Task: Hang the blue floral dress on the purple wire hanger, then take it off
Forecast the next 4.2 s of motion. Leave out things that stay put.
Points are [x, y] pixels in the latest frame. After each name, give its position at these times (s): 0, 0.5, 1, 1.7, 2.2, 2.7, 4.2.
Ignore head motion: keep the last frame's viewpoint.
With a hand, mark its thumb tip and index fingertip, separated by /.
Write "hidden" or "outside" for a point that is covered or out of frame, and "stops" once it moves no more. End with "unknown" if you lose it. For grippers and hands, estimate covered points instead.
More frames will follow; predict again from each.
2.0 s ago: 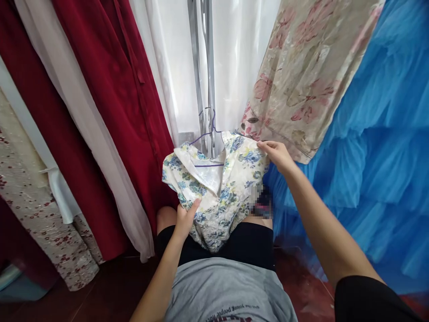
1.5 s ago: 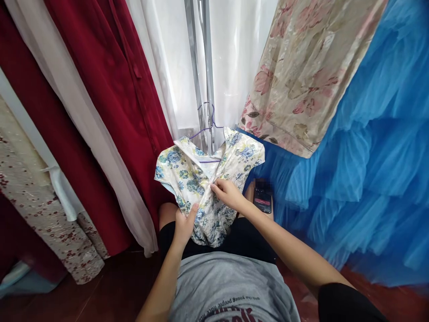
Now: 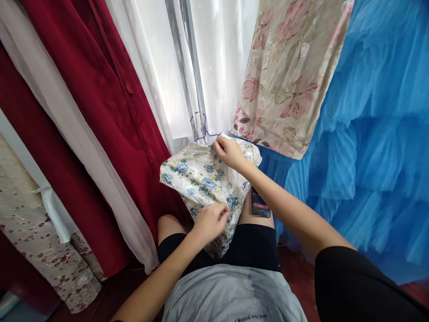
blue floral dress: [211, 188] [213, 189] [222, 185] [226, 204] [221, 227] [242, 245] [191, 195]
left hand: [226, 212]/[229, 211] [196, 137]/[197, 140] [190, 190]/[190, 190] [217, 183]/[221, 184] [216, 203]/[224, 201] [202, 229]/[203, 230] [161, 152]/[168, 150]
right hand: [214, 142]/[216, 149] [215, 160]/[217, 165] [224, 189]/[222, 193] [224, 188]/[225, 185] [218, 219]/[212, 213] [283, 247]/[266, 229] [209, 172]/[214, 172]

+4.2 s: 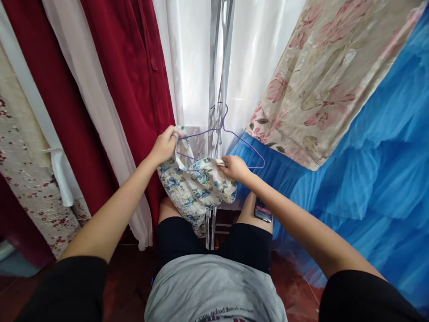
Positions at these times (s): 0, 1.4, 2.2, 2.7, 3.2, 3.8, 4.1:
blue floral dress: [197, 186] [219, 184] hidden hidden [206, 185] [212, 189] [217, 182]
left hand: [176, 137]/[183, 136] [182, 150]/[181, 152] unknown
right hand: [219, 167]/[223, 168] [267, 145]/[256, 150] [260, 307]/[233, 224] [240, 236]/[225, 241] [230, 214]/[224, 220] [224, 200]/[228, 209] [217, 203]/[219, 213]

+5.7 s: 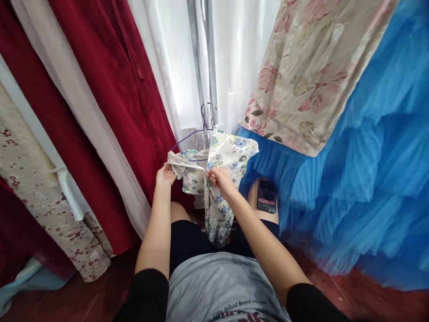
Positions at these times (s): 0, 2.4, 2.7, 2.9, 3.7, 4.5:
blue floral dress: [218, 179] [213, 180] [213, 177] [215, 185] [209, 186] hidden
right hand: [210, 172]/[210, 176] [225, 134]/[224, 132] [226, 132]/[226, 134] [227, 135]/[238, 138] [231, 129]/[235, 136] [218, 152]/[214, 153]

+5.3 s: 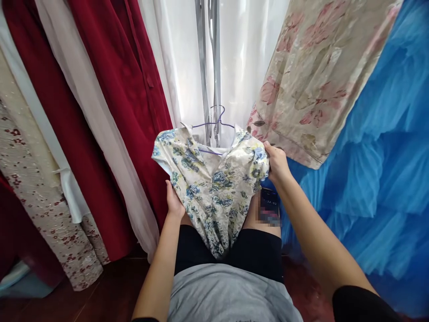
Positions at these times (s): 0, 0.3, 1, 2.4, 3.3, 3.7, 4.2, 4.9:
blue floral dress: [214, 188] [219, 196] [217, 195] [223, 192] [227, 190] [249, 191] [228, 238] [223, 213]
purple wire hanger: [217, 131] [222, 145] stops
left hand: [171, 180]/[185, 173] [200, 204]/[198, 200] [202, 208]/[196, 203] [218, 157]/[222, 150] [196, 195]/[196, 198] [226, 190]/[228, 191] [223, 201]/[225, 191] [187, 194]/[185, 192]
right hand: [264, 142]/[264, 152] [272, 165]/[275, 164] [236, 198]/[239, 208] [225, 150]/[225, 158] [234, 196]/[233, 203] [236, 199]/[240, 179] [221, 219]/[227, 223] [240, 183]/[237, 176]

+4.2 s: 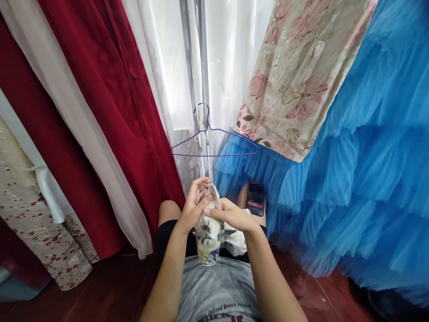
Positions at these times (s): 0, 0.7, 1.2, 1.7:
blue floral dress: [213, 233] [210, 208] [195, 187] [203, 186]
left hand: [208, 196]/[211, 187] [175, 191]/[173, 189] [168, 153]/[169, 153] [186, 145]/[186, 143]
right hand: [205, 214]/[213, 218] [226, 178]/[223, 171] [220, 164]/[222, 168] [235, 153]/[239, 141]

